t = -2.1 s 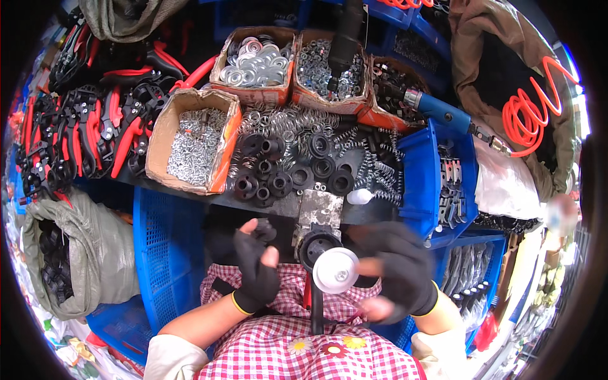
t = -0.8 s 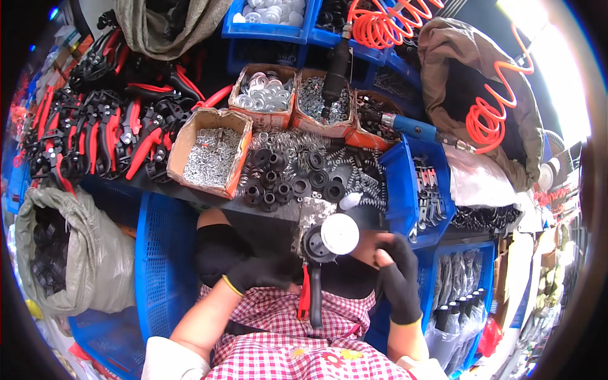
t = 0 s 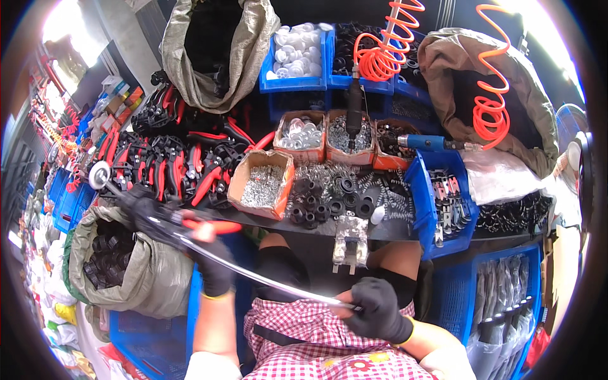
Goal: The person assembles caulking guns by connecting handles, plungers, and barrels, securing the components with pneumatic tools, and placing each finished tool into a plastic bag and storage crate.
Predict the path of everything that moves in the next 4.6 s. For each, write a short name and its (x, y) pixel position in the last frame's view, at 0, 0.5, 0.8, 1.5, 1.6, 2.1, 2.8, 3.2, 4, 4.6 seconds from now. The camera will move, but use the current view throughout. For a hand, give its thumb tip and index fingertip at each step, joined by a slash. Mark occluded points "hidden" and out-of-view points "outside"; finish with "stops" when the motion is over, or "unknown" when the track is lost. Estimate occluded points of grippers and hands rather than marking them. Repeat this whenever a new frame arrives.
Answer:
black and red caulking gun handle: (166, 223) (224, 192) (343, 166) (334, 160) (296, 175) (322, 185) (317, 265) (331, 245) (338, 224) (332, 219)
metal plunger rod with white disc: (228, 266) (201, 176) (344, 95) (335, 94) (300, 112) (290, 134) (274, 223) (294, 213) (323, 203) (320, 198)
black pneumatic screwdriver: (354, 109) (354, 109) (354, 109) (354, 109) (354, 109) (354, 109) (354, 109) (354, 109) (354, 109) (366, 91)
left hand: (207, 227)/(194, 209) (264, 203)/(243, 190) (295, 195)/(300, 161) (228, 134)/(248, 127) (272, 169)/(294, 162) (314, 218)/(326, 209) (315, 280)/(318, 272) (330, 264)/(330, 254) (343, 247)/(322, 227) (328, 238)/(312, 220)
right hand: (332, 309)/(337, 303) (327, 280)/(333, 237) (344, 210)/(342, 161) (331, 171)/(365, 131) (295, 179)/(323, 133) (322, 210)/(325, 175) (450, 96)/(450, 94) (454, 94)/(454, 90) (362, 214)/(368, 209) (355, 101)/(363, 98)

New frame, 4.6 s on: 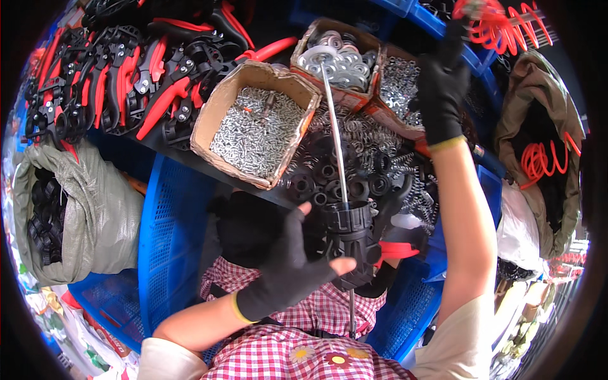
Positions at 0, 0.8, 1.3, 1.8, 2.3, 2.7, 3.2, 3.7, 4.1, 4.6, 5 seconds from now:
black ribbed plastic cover: (350, 255) (336, 263) (336, 263) (347, 253) (352, 255) stops
black pneumatic screwdriver: (451, 52) (446, 322) (434, 336) (414, 308) (451, 312) (450, 301) (448, 309) (454, 310) (462, 303) (466, 288) (467, 251)
orange coiled air hose: (502, 28) (560, 287) (561, 255) (550, 259) (553, 258) (554, 257) (554, 243) (550, 258) (552, 237) (549, 218) (547, 194)
left hand: (340, 251)/(319, 209) (287, 149)/(280, 139) (334, 273)/(336, 259) (355, 261)/(354, 237) (276, 173)/(263, 163) (270, 144)/(261, 139) (334, 264)/(330, 248) (338, 276)/(335, 255) (340, 278)/(339, 253) (351, 268)/(349, 244) (256, 154)/(256, 142)
right hand: (428, 54)/(440, 57) (417, 341)/(507, 279) (440, 339)/(484, 267) (403, 332)/(467, 272) (490, 300)/(497, 249) (424, 333)/(509, 254) (436, 342)/(505, 257) (445, 343)/(503, 260) (461, 336)/(510, 255) (464, 318)/(512, 233) (461, 259)/(508, 201)

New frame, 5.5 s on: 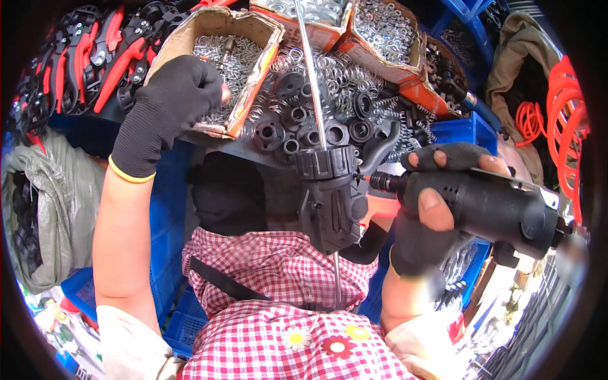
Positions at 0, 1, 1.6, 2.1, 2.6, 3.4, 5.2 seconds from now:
black and red caulking gun handle: (336, 180) (336, 180) (336, 179) (335, 188) (203, 345) (176, 363) hidden
metal plunger rod with white disc: (320, 128) (320, 128) (319, 120) (319, 125) (117, 252) (124, 312) hidden
black ribbed plastic cover: (329, 217) (329, 217) (330, 196) (328, 206) (264, 291) (192, 371) hidden
black pneumatic screwdriver: (475, 204) (462, 317) (453, 295) (489, 248) hidden hidden outside
orange coiled air hose: (566, 123) hidden (549, 311) hidden outside stops
left hand: (222, 96)/(213, 97) (300, 231)/(333, 231) (342, 205)/(337, 187) (343, 220)/(334, 189) (259, 355)/(217, 345) (227, 333)/(233, 331) (226, 368)/outside
right hand: (421, 195)/(494, 146) (447, 369)/(523, 282) (404, 339)/(493, 254) (501, 291)/(535, 186) (419, 3)/outside outside/(159, 350) (355, 342)/(377, 329)

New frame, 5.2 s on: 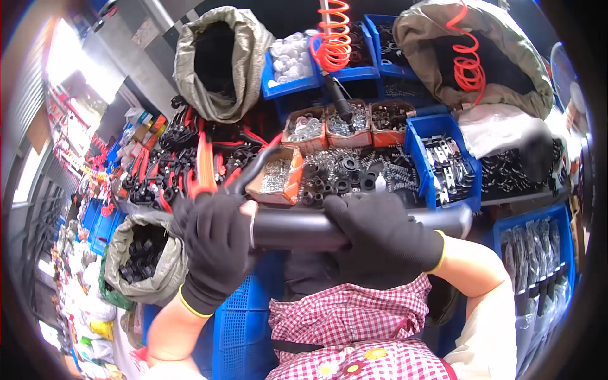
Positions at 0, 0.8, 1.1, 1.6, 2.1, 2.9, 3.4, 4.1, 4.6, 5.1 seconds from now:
black and red caulking gun handle: (204, 204) (336, 134) (294, 140) (300, 122) (226, 134) (277, 98) (269, 94) (368, 262) (386, 240) (456, 213)
metal plunger rod with white disc: hidden hidden hidden hidden hidden hidden hidden (453, 248) (460, 222) (500, 202)
black ribbed plastic cover: hidden hidden hidden hidden hidden hidden hidden (362, 252) (382, 233) (456, 203)
black barrel tube: (351, 228) (370, 238) (342, 269) (331, 250) (275, 257) (341, 209) (360, 208) (391, 292) (430, 271) (469, 244)
black ribbed end cap: hidden hidden hidden hidden hidden (465, 257) (467, 270) hidden hidden hidden
left hand: (262, 246)/(256, 223) (335, 153)/(342, 142) (297, 129)/(310, 126) (291, 120)/(315, 119) (241, 125)/(244, 124) (265, 96)/(287, 101) (255, 106)/(283, 101) (334, 293)/(371, 240) (353, 277)/(374, 225) (436, 249)/(452, 197)
right hand: (338, 246)/(326, 211) (436, 262)/(438, 260) (424, 254)/(429, 251) (423, 252)/(427, 248) (428, 256)/(431, 255) (446, 279)/(469, 254) (460, 275)/(469, 244) (388, 315)/(366, 301) (504, 268)/(473, 217) (486, 237)/(498, 229)

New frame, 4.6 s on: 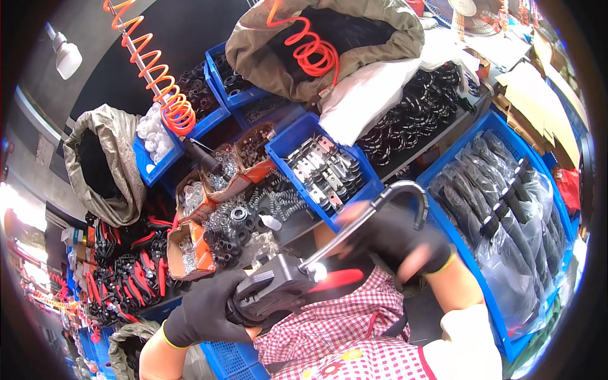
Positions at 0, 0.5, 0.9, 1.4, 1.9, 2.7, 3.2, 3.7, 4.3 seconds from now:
black and red caulking gun handle: (275, 290) (310, 257) (503, 164) (423, 215) (320, 259) (371, 140) (378, 143) (439, 220) hidden
metal plunger rod with white disc: (350, 231) (380, 196) (535, 68) (433, 167) (276, 235) hidden hidden hidden hidden
black ribbed plastic cover: (268, 285) (319, 231) (514, 122) (419, 223) (327, 277) (378, 133) (391, 144) hidden hidden
black barrel tube: (332, 299) (356, 262) (424, 238) (405, 244) (388, 250) (394, 267) (386, 264) (527, 272) (501, 278)
black ribbed end cap: hidden hidden (367, 273) hidden hidden (395, 320) (366, 315) hidden hidden
clear plastic bag: hidden hidden (345, 114) (364, 102) (399, 65) (412, 130) (409, 188) (513, 268) (497, 279)
left hand: (261, 333)/(257, 282) (312, 290)/(312, 227) (324, 125)/(317, 116) (338, 126)/(323, 117) (372, 44)/(372, 38) (404, 239)/(401, 206) (366, 292)/(378, 274) (489, 262)/(513, 244) (480, 251)/(474, 210)
right hand: (416, 266)/(357, 225) (378, 243)/(388, 230) (447, 213)/(453, 178) (410, 260)/(419, 224) (364, 274)/(370, 228) (463, 142)/(478, 138) (377, 318)/(377, 273) (542, 283)/(551, 266) (517, 314)/(528, 292)

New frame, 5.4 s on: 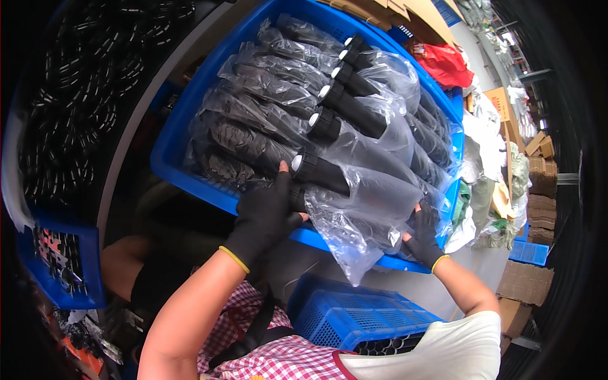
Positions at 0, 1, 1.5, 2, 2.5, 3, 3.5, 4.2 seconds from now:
clear plastic bag: (347, 233) (358, 226) hidden hidden hidden hidden hidden hidden
left hand: (300, 220)/(281, 162) (299, 198)/(300, 159) (149, 353)/(138, 339) outside unknown
right hand: (401, 236)/(418, 204) (401, 219)/(414, 196) (298, 183)/(301, 151) (156, 197)/(147, 163) outside (52, 270)/(51, 265) (57, 262)/(55, 256) (91, 370)/(85, 363)

